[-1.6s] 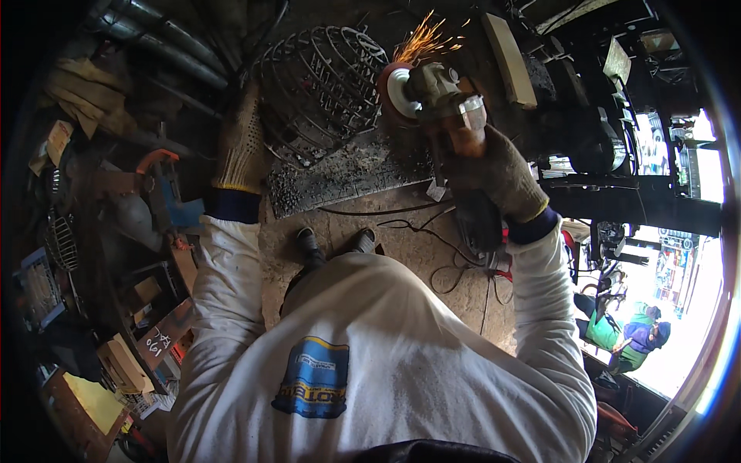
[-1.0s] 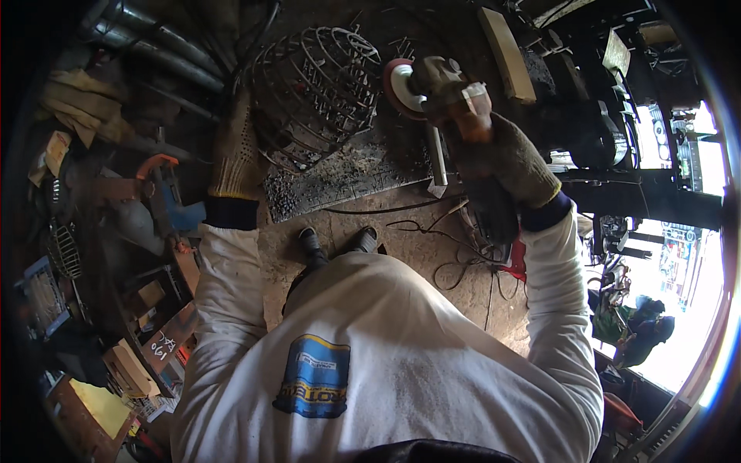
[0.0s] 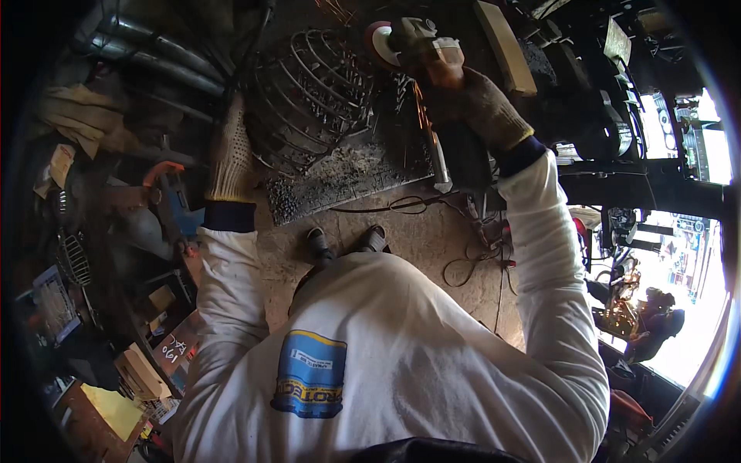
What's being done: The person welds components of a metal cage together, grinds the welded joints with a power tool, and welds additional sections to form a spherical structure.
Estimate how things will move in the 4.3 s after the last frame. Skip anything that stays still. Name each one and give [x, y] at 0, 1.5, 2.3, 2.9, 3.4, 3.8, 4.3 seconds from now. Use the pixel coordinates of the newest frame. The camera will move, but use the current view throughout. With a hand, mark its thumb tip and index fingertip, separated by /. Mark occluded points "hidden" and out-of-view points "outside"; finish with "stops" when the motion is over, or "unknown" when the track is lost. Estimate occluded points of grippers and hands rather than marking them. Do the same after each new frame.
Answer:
domed metal wire cage: [310, 101] [307, 98] [278, 70] [296, 104] [290, 113] [286, 118] [293, 132]
orange angle grinder: [438, 67] [376, 223] [442, 209] [426, 216] [431, 217] [404, 225] [405, 221]
left hand: [233, 91]/[258, 91] [240, 90]/[263, 88] [178, 90]/[219, 64] [224, 134]/[256, 111] [212, 144]/[239, 120] [221, 149]/[239, 129] [241, 145]/[263, 137]
right hand: [434, 102]/[433, 86] [371, 269]/[396, 221] [420, 263]/[437, 222] [407, 268]/[428, 220] [413, 275]/[422, 226] [398, 289]/[404, 234] [410, 299]/[403, 232]

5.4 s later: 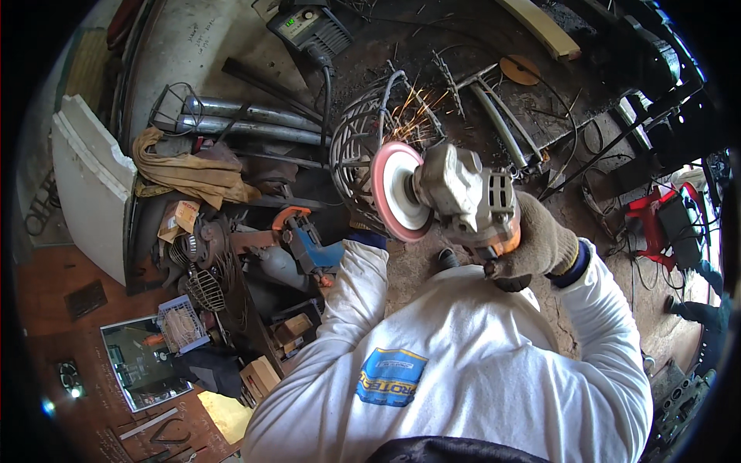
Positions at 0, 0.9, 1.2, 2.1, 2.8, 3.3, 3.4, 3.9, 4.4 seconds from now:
domed metal wire cage: [376, 150] [379, 154] [373, 147] [376, 149] [362, 144] [359, 141] [359, 139] [364, 144] [364, 145]
orange angle grinder: [467, 203] [472, 195] [480, 235] [492, 199] [492, 195] [492, 191] [491, 196] [491, 210] [491, 216]
left hand: [354, 174]/[376, 161] [365, 171]/[363, 157] [320, 171]/[336, 154] [309, 186]/[328, 166] [302, 190]/[314, 169] [298, 187]/[314, 163] [298, 185]/[315, 161] [302, 190]/[315, 168] [305, 183]/[321, 160]
right hand: [495, 281]/[469, 217] [502, 275]/[487, 203] [508, 297]/[491, 231] [501, 268]/[504, 202] [498, 262]/[504, 206] [496, 259]/[502, 195] [496, 264]/[501, 201] [498, 275]/[499, 211] [493, 282]/[498, 223]

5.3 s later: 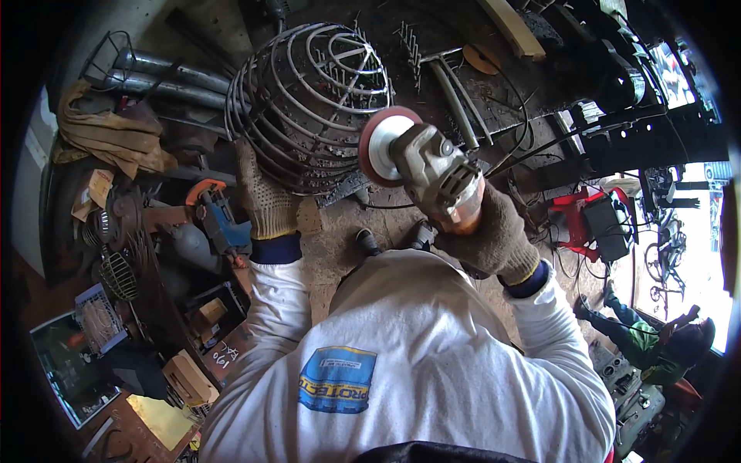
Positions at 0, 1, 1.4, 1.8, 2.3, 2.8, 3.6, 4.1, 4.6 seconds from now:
domed metal wire cage: [308, 109] [313, 99] [309, 94] [307, 94] [312, 98] [312, 94] [323, 95] stops
orange angle grinder: [438, 176] [434, 167] [430, 170] [428, 168] [434, 169] [439, 160] [431, 186] [430, 183] [431, 200]
left hand: [238, 140]/[258, 118] [245, 114]/[268, 98] [241, 110]/[262, 91] [239, 109]/[255, 92] [241, 111]/[267, 94] [238, 111]/[263, 93] [254, 109]/[273, 95] [248, 108]/[264, 93] [247, 108]/[265, 94]
right hand: [440, 241]/[450, 181] [433, 232]/[447, 174] [430, 231]/[443, 174] [431, 231]/[443, 168] [437, 231]/[445, 174] [440, 227]/[450, 164] [432, 243]/[446, 186] [432, 241]/[445, 181] [437, 257]/[442, 201]

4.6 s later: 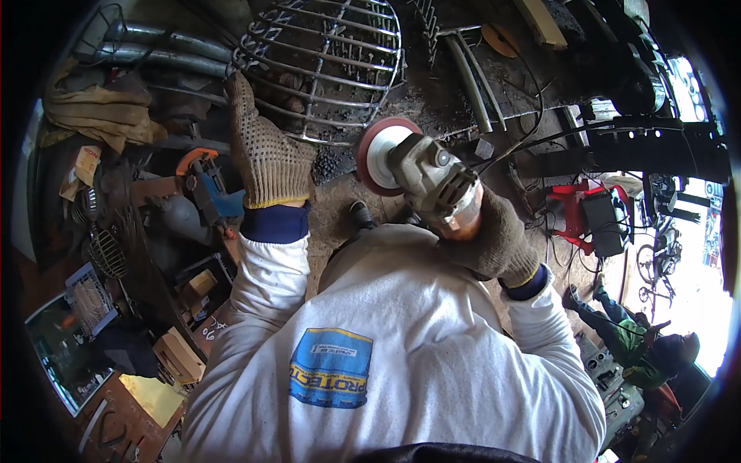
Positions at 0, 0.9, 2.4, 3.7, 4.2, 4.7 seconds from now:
domed metal wire cage: [321, 65] [317, 69] [329, 68] [318, 63] [319, 64] [338, 68]
orange angle grinder: [437, 185] [435, 186] [447, 167] [448, 179] [456, 172] [518, 157]
left hand: [237, 79]/[259, 62] [231, 84]/[259, 65] [244, 80]/[270, 60] [234, 73]/[257, 56] [240, 75]/[265, 58] [269, 80]/[299, 62]
right hand: [439, 247]/[448, 188] [438, 247]/[449, 185] [439, 241]/[454, 178] [444, 243]/[460, 186] [446, 230]/[465, 178] [499, 190]/[501, 163]

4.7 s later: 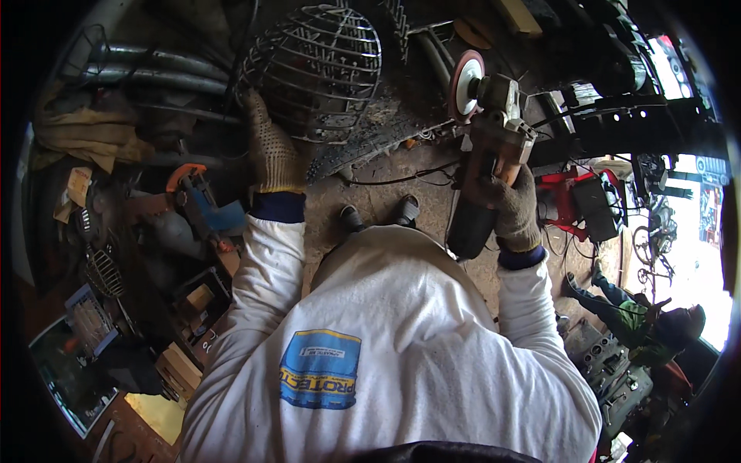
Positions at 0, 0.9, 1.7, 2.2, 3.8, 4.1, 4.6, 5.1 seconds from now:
orange angle grinder: [496, 145] [533, 145] [517, 21] outside [498, 15] stops
black welding electrode holder with rod: [619, 104] [619, 104] [619, 104] [619, 104] hidden [633, 99] [637, 104] [659, 106]
left hand: [247, 90]/[275, 70] [357, 207]/[359, 187] [521, 79]/[502, 69] [499, 34]/[482, 37] [532, 108]/[511, 95] [506, 138]/[497, 122] [409, 130]/[395, 116] [351, 115]/[321, 110]
right hand: [481, 180]/[482, 154] [550, 156]/[526, 124] [532, 68]/[513, 61] [538, 122]/[521, 114] [584, 94]/[591, 97] [599, 89]/[604, 93] [603, 91]/[607, 97] [622, 93]/[622, 92]

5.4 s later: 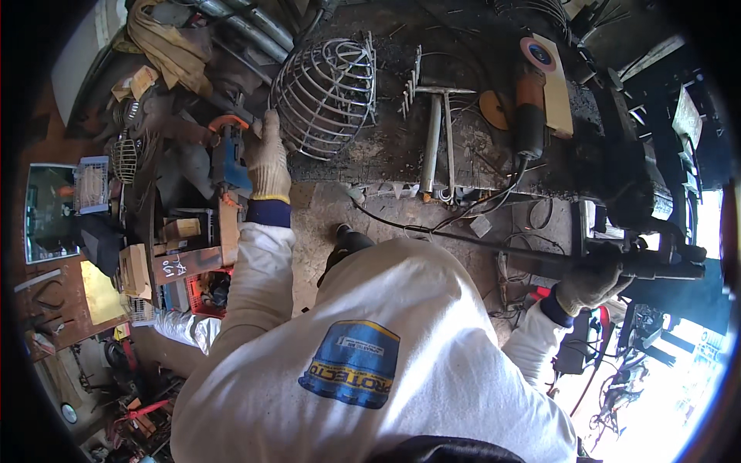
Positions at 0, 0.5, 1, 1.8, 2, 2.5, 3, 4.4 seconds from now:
domed metal wire cage: [323, 97] [334, 96] [340, 95] [293, 122] [291, 125] [296, 142] [292, 140] [292, 137]
black welding electrode holder with rod: [654, 266] [613, 288] [592, 304] [558, 263] [518, 272] [441, 303] [428, 307] [417, 326]
left hand: [269, 112]/[272, 120] [286, 114]/[300, 110] [281, 103]/[307, 92] [221, 128]/[241, 122] [230, 131]/[244, 123] [244, 146]/[263, 140] [239, 144]/[254, 140] [240, 127]/[250, 129]
right hand: [612, 252]/[630, 249] [569, 280]/[581, 263] [544, 295]/[555, 278] [516, 270]/[523, 254] [474, 278]/[485, 268] [404, 301]/[423, 287] [394, 307]/[416, 287] [385, 315]/[394, 306]

